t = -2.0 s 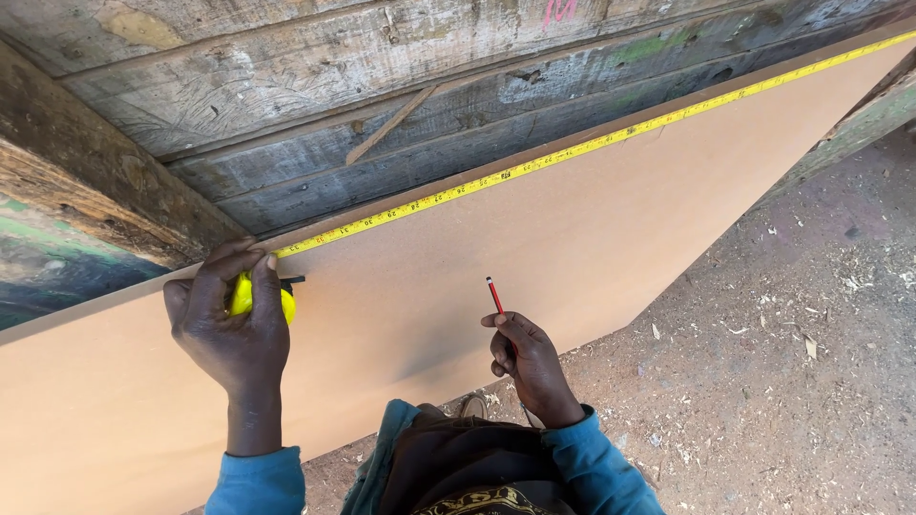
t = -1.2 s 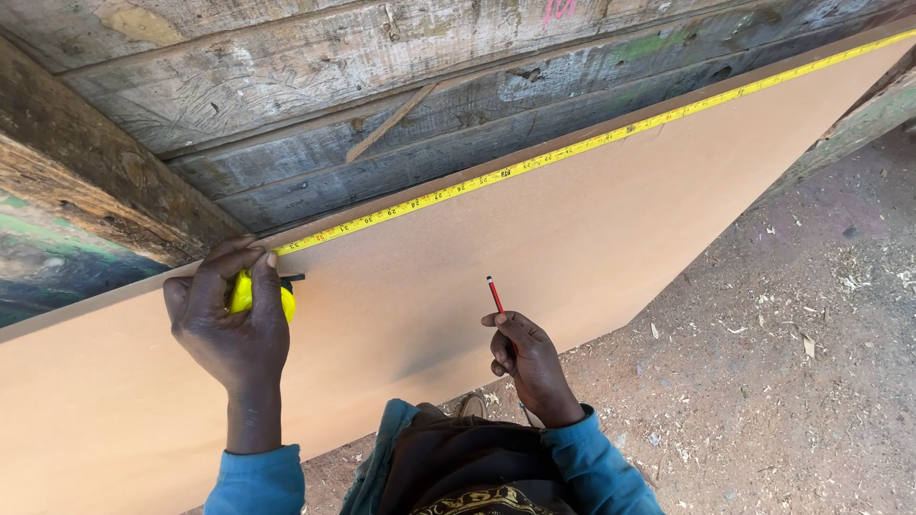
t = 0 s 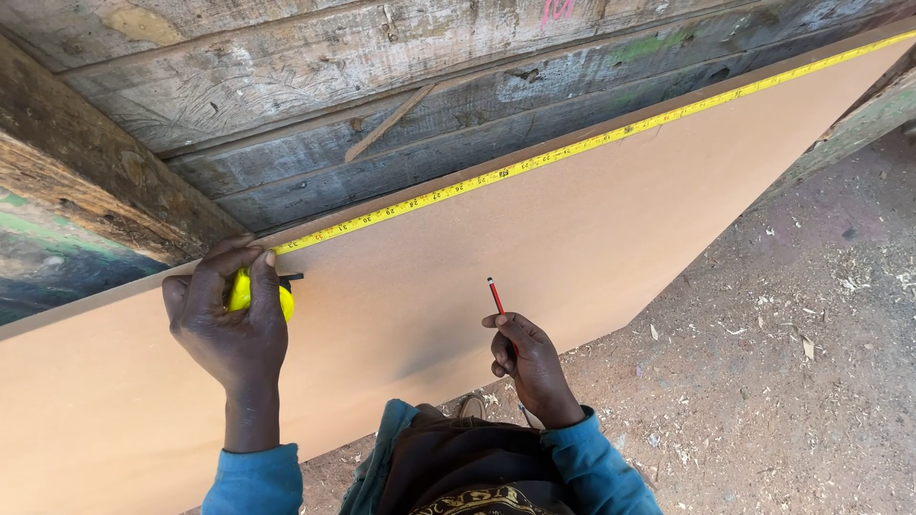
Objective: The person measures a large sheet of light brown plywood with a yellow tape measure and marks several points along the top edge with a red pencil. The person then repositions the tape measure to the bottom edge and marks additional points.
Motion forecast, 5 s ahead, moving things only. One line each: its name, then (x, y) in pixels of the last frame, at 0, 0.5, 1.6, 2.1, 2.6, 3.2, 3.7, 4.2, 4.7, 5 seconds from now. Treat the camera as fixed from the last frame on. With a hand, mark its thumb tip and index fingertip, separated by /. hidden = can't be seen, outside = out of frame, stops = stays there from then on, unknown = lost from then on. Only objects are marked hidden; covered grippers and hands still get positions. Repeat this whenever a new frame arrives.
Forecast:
red pencil: (502, 312) (503, 313) (503, 315) (499, 315) (491, 313) (492, 307) stops
right hand: (499, 318)/(484, 325) (500, 321)/(485, 327) (500, 323)/(486, 327) (498, 319)/(480, 331) (493, 311)/(470, 331) (496, 305)/(473, 317) (487, 300)/(467, 310) stops

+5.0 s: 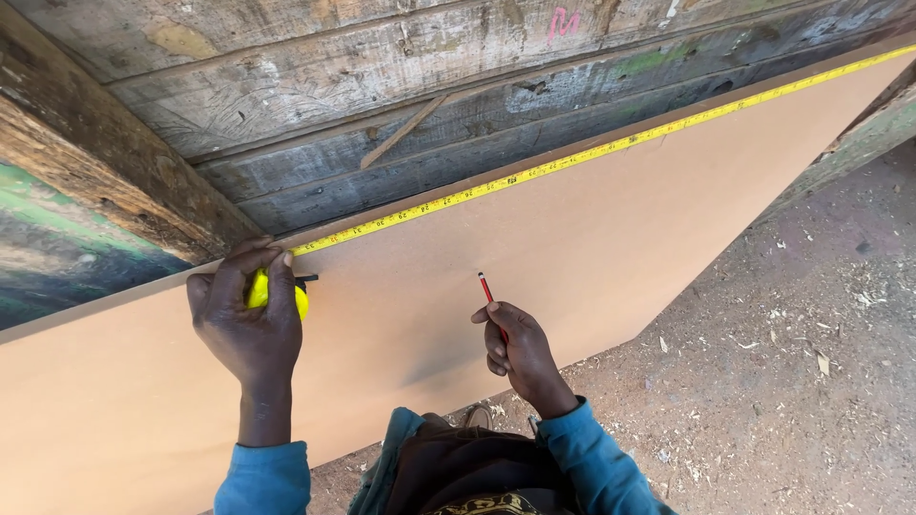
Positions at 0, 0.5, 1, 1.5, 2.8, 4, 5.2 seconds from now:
red pencil: (495, 309) (502, 305) (493, 308) (491, 319) (497, 335) (513, 317) (510, 348)
right hand: (493, 306)/(475, 317) (501, 301)/(482, 311) (491, 303)/(474, 312) (483, 295)/(466, 302) (487, 309)/(469, 313) (500, 284)/(483, 286) (498, 315)/(479, 319)

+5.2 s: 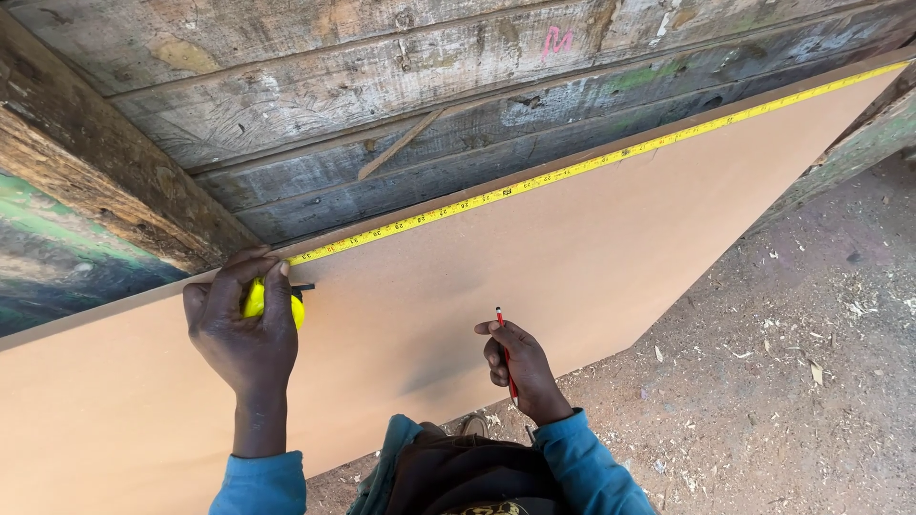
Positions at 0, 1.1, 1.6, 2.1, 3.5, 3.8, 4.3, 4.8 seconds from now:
red pencil: (507, 356) (492, 371) (492, 374) (496, 381) (499, 383) (499, 382) (500, 382) (518, 391)
right hand: (495, 322)/(477, 327) (476, 342)/(459, 353) (475, 347)/(460, 357) (481, 354)/(465, 364) (484, 354)/(468, 365) (482, 354)/(466, 364) (484, 355)/(469, 365) (502, 362)/(484, 373)

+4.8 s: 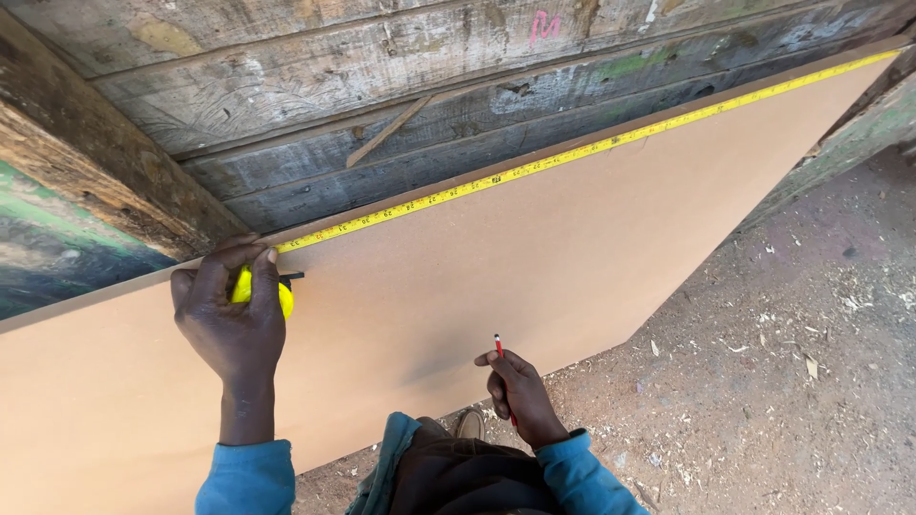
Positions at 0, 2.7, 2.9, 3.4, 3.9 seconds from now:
yellow tape measure: (261, 292) (262, 271) (259, 272) (265, 289) (280, 282)
red pencil: (507, 382) hidden hidden (609, 475) (599, 418)

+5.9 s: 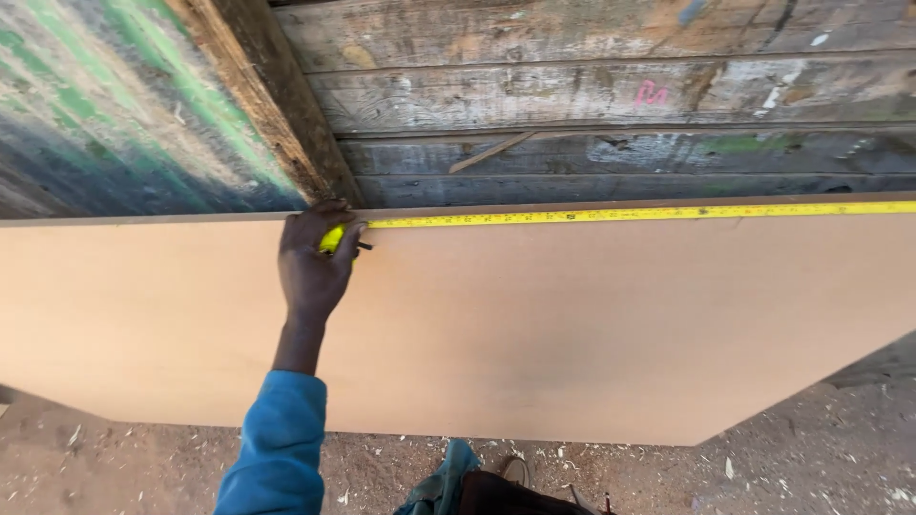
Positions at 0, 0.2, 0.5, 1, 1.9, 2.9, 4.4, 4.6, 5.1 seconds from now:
red pencil: hidden (607, 503) (605, 511) (601, 511) (599, 511) (615, 491) (642, 388) (738, 322) (787, 265)
left hand: (363, 222)/(354, 215) (356, 221)/(353, 215) (354, 218)/(348, 212) (354, 217)/(351, 217) (352, 218)/(348, 219) (354, 219)/(352, 217) (352, 217)/(351, 214) (348, 217)/(348, 215) (346, 213)/(344, 213)

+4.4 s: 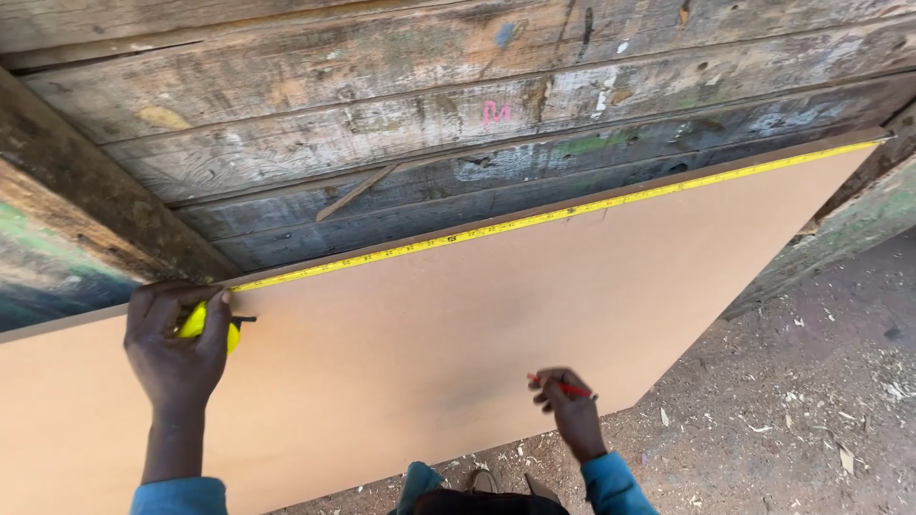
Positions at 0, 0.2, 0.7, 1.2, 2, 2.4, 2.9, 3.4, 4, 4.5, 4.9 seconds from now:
red pencil: (564, 386) (623, 311) (645, 256) (633, 251) (595, 258) (576, 265) (604, 263) (622, 260) (605, 260) (583, 270) (567, 274)
right hand: (548, 376)/(539, 379) (598, 297)/(591, 298) (626, 239)/(625, 230) (628, 238)/(614, 228) (587, 250)/(574, 239) (567, 256)/(555, 245) (599, 256)/(588, 239) (632, 256)/(618, 244) (613, 256)/(602, 245) (588, 265)/(575, 253) (570, 272)/(558, 260)

